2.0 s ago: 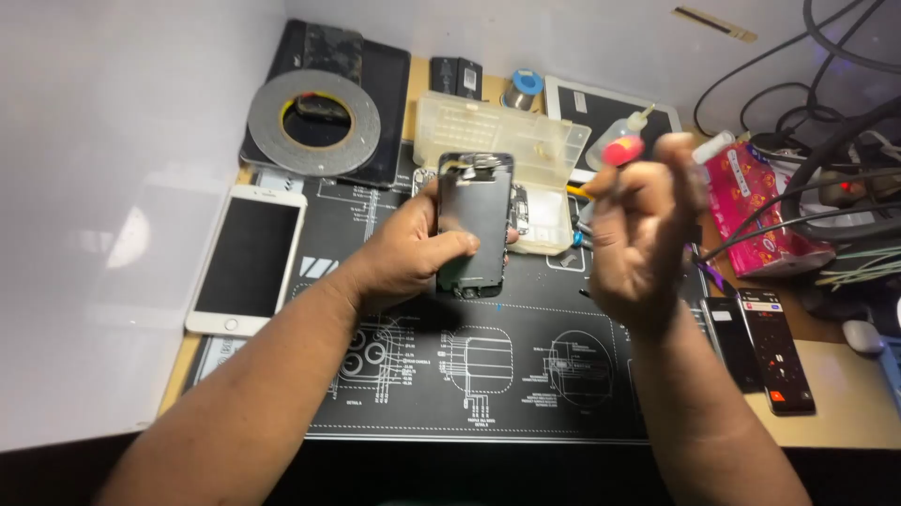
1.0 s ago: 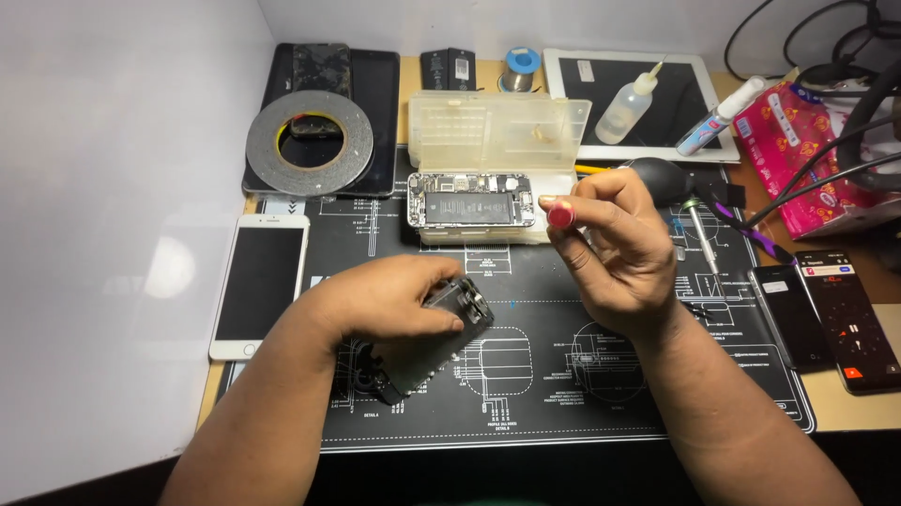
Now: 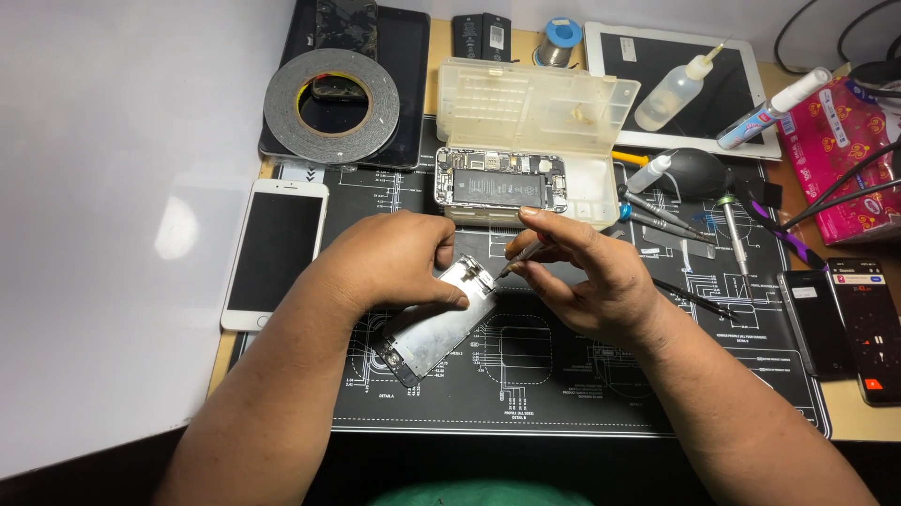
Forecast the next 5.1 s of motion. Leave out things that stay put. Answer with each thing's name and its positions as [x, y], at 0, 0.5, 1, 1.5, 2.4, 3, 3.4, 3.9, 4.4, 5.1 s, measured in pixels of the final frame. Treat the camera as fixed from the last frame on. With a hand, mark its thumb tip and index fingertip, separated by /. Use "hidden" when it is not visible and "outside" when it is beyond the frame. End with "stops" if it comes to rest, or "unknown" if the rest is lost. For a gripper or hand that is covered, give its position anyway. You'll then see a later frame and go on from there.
red-capped precision screwdriver: [524, 254] [516, 264] [510, 265] [514, 261] [525, 248] [657, 163] [642, 164] [637, 160] [650, 168] [568, 200]
right hand: [522, 264]/[522, 207] [516, 265]/[502, 236] [511, 268]/[499, 228] [511, 268]/[506, 215] [522, 264]/[524, 197] [635, 181]/[630, 173] [609, 204]/[616, 157] [608, 212]/[611, 152] [621, 217]/[625, 152] [554, 242]/[541, 188]

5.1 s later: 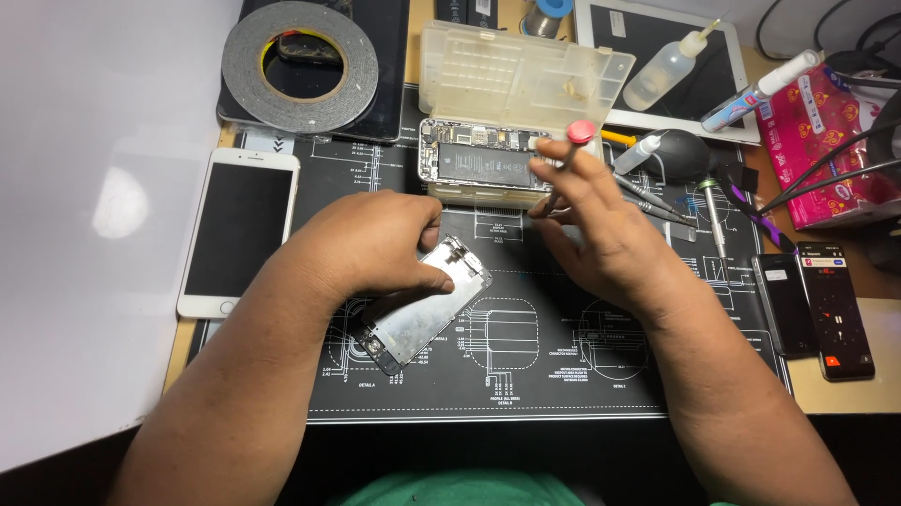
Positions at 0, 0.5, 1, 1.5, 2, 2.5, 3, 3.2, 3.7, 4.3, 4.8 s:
red-capped precision screwdriver: [560, 180] [645, 153] [519, 212] [498, 221] [496, 228] [493, 234] [492, 235] [495, 227] [499, 222] [533, 204] [506, 217]
right hand: [543, 223]/[534, 166] [621, 170]/[618, 139] [511, 239]/[561, 150] [500, 239]/[517, 175] [491, 243]/[511, 186] [483, 240]/[487, 198] [481, 248]/[491, 193] [486, 250]/[501, 178] [493, 252]/[513, 170] [518, 230]/[520, 184] [493, 239]/[479, 198]

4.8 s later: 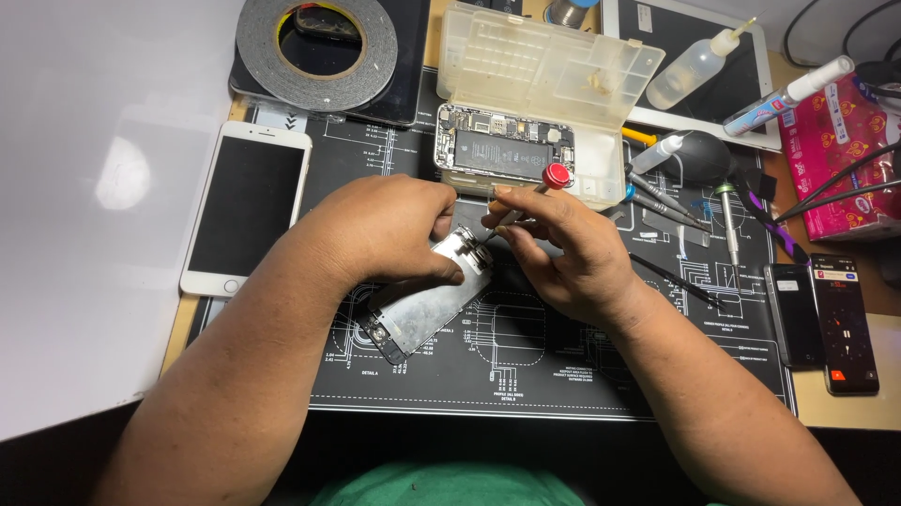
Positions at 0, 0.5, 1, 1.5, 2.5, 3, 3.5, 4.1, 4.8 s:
red-capped precision screwdriver: [524, 208] [525, 205] [523, 207] [512, 263] [509, 272] [535, 254] [598, 228] [596, 230] [516, 280]
small silver bracket: [481, 254] [483, 255] [481, 255] [478, 255] [490, 253] [495, 252] [560, 222] [547, 224] [545, 224]
left hand: [462, 276]/[431, 241] [470, 278]/[433, 240] [474, 279]/[431, 242] [470, 282]/[427, 241] [467, 277]/[427, 242] [462, 275]/[429, 239] [459, 284]/[433, 235] [456, 283]/[432, 236] [456, 259]/[465, 228]
right hand: [508, 231]/[497, 186] [511, 230]/[569, 138] [510, 231]/[554, 144] [496, 276]/[493, 250] [487, 262]/[498, 261] [506, 259]/[507, 255] [576, 243]/[574, 232] [571, 235]/[567, 222] [495, 280]/[491, 257]

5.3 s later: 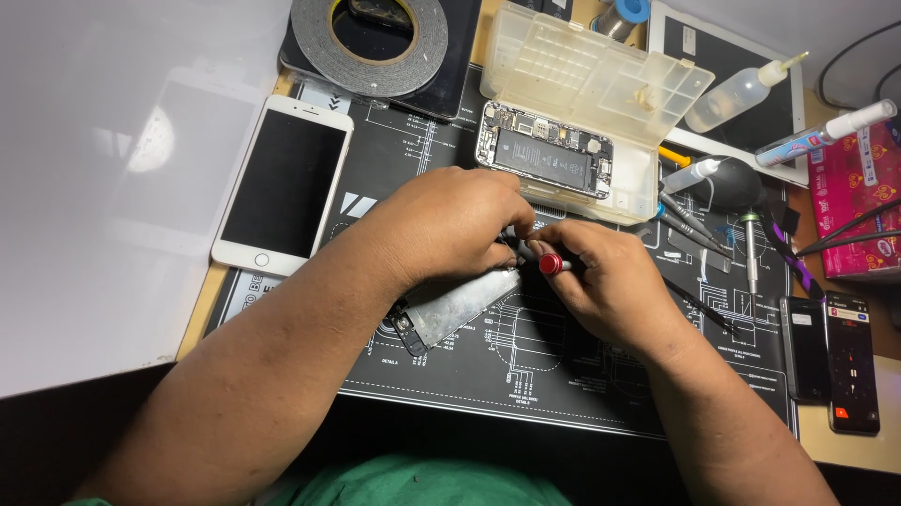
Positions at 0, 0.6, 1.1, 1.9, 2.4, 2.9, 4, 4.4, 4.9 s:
black phone display assembly: [455, 292] [455, 293] [459, 294] [456, 292] [456, 295] [454, 294] [475, 293] [490, 299] [525, 304]
red-capped precision screwdriver: [566, 264] [555, 275] [557, 261] [681, 220] [677, 196] [579, 298] [594, 276] [604, 260] [622, 240]
metal display backplate: [458, 298] [458, 296] [461, 297] [459, 295] [458, 297] [457, 297] [475, 297] [490, 302] [525, 308]
black camera flex cable: [518, 250] [516, 252] [518, 245] [624, 180] [626, 170] stops
left hand: [510, 259]/[519, 240] [512, 228]/[504, 232] [511, 220]/[504, 223] [496, 262]/[509, 232] [506, 239]/[502, 248] [509, 233]/[496, 238] [528, 222]/[534, 221] [536, 215]/[551, 224] [504, 256]/[547, 251]
right hand: [541, 252]/[536, 245] [542, 281]/[527, 247] [542, 261]/[535, 235] [662, 203]/[647, 194] [652, 182]/[644, 180] [560, 305]/[540, 261] [559, 273]/[546, 269] [567, 266]/[562, 284] [584, 244]/[583, 268]

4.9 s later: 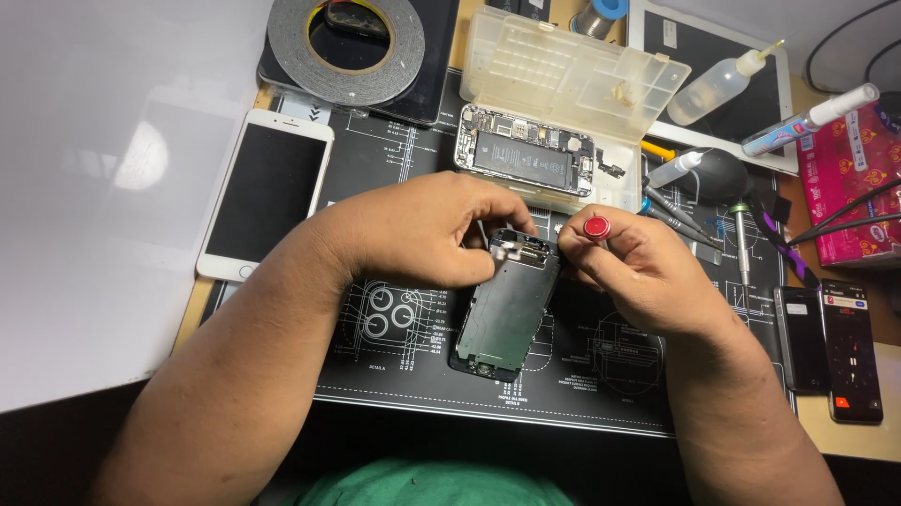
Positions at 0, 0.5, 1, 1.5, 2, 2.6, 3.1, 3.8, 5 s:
black phone display assembly: [504, 305] [508, 304] [508, 306] [451, 293] [469, 300] [467, 298] [462, 298] [481, 295] [463, 283]
red-capped precision screwdriver: [601, 238] [606, 238] [601, 233] [586, 236] [589, 234] [591, 233] [565, 267] [566, 275] [544, 314]
metal display backplate: [504, 309] [508, 309] [508, 310] [453, 297] [469, 304] [467, 303] [463, 302] [481, 299] [463, 287]
left hand: [480, 258]/[525, 251] [501, 264]/[512, 262] [514, 285]/[540, 242] [440, 274]/[423, 244] [462, 281]/[466, 256] [458, 280]/[455, 257] [456, 274]/[490, 203] [473, 285]/[530, 210] [452, 280]/[489, 228]
right hand: [564, 242]/[564, 267] [566, 240]/[564, 266] [561, 239]/[557, 262] [578, 253]/[565, 247] [580, 252]/[572, 241] [580, 252]/[570, 246] [556, 275]/[551, 279] [542, 286]/[541, 238] [527, 323]/[527, 311]

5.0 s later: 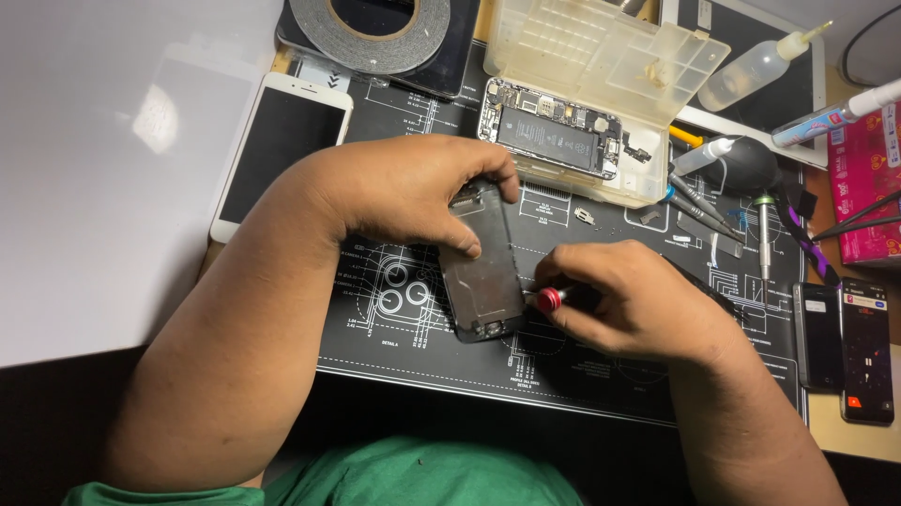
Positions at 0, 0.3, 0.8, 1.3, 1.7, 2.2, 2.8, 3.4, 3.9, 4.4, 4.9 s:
black phone display assembly: [481, 261] [503, 227] [564, 174] [562, 202] [555, 211] [544, 214] [545, 215] [552, 189] [491, 77] [483, 84] [520, 80]
red-capped precision screwdriver: [563, 297] [595, 253] [625, 222] [682, 238] [641, 230] [669, 229] [675, 215] [749, 198] [744, 191] [720, 189] [717, 189]
metal display backplate: [481, 266] [503, 232] [563, 180] [559, 208] [550, 219] [550, 223] [562, 236] [612, 235] [624, 238] [611, 243] [608, 245]
left hand: [471, 257]/[511, 206] [487, 220]/[527, 182] [522, 56]/[650, 137] [560, 92]/[633, 204] [574, 116]/[621, 218] [569, 123]/[615, 210] [569, 119]/[609, 221] [539, 64]/[625, 173] outside/[555, 9] [467, 9]/[568, 8] [508, 32]/[450, 87]
right hand: [545, 305]/[545, 293] [564, 261]/[548, 233] [580, 229]/[583, 218] [627, 221]/[669, 158] [598, 217]/[625, 164] [616, 220]/[635, 184] [628, 216]/[655, 202] [690, 201]/[714, 191] [696, 195]/[716, 186] [676, 195]/[697, 184] [673, 195]/[692, 183]

